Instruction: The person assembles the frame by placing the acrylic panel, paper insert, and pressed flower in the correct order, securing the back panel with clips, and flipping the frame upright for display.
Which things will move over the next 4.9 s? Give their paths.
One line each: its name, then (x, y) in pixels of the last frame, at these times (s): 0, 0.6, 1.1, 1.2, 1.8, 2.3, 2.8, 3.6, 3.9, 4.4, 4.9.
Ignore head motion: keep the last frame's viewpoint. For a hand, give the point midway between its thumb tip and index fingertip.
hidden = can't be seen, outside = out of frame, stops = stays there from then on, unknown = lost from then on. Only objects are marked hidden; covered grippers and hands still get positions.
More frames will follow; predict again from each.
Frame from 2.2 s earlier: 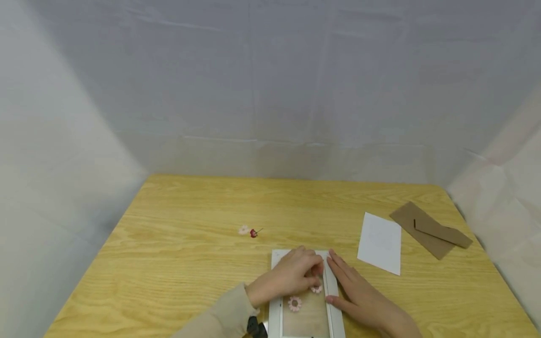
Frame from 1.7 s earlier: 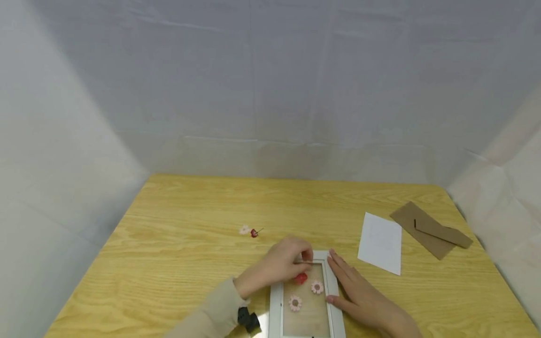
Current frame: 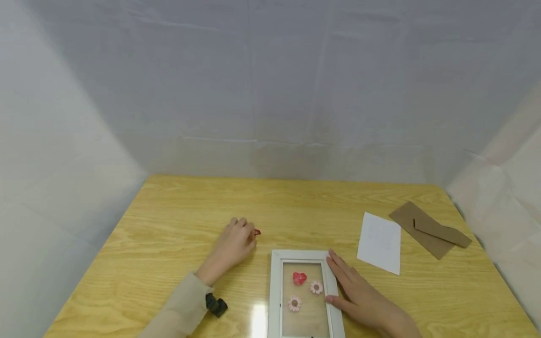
dark red pressed flower with stem: (257, 232) (257, 232) (258, 234) (258, 235) (264, 236) (285, 248) (310, 278) (317, 311) stops
left hand: (247, 238) (244, 232) (244, 234) (243, 233) (248, 235) (266, 245) (290, 275) (306, 294) (311, 293) (309, 288) (289, 267)

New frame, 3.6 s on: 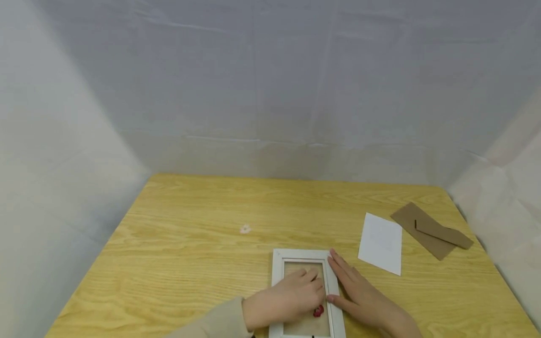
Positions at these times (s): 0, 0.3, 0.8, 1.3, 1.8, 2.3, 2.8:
left hand: (307, 292) (311, 292) (310, 286) (290, 266) (258, 240) (240, 226) (241, 224)

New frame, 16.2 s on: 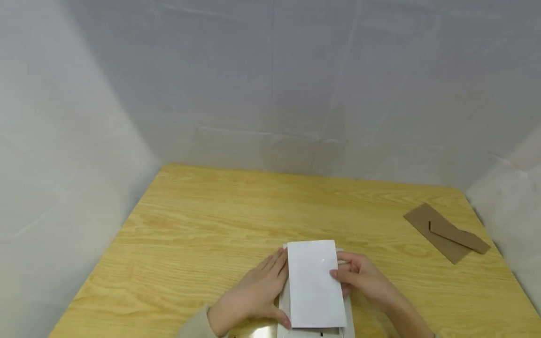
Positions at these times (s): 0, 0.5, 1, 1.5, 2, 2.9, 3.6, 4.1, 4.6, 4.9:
right hand: (317, 264) (314, 263) (319, 270) (320, 276) (318, 272) (318, 278) (316, 281) (318, 267) (305, 292) (306, 294)

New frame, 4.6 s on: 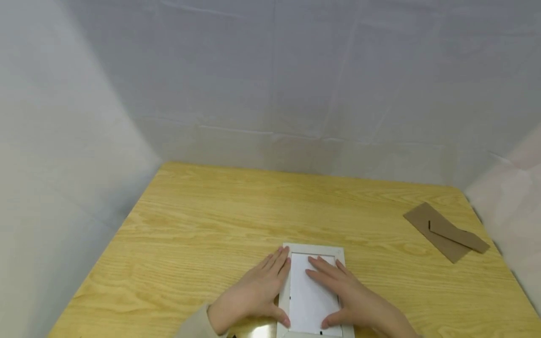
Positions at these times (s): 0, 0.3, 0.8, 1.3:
right hand: (304, 291) (305, 293) (308, 285) (337, 247)

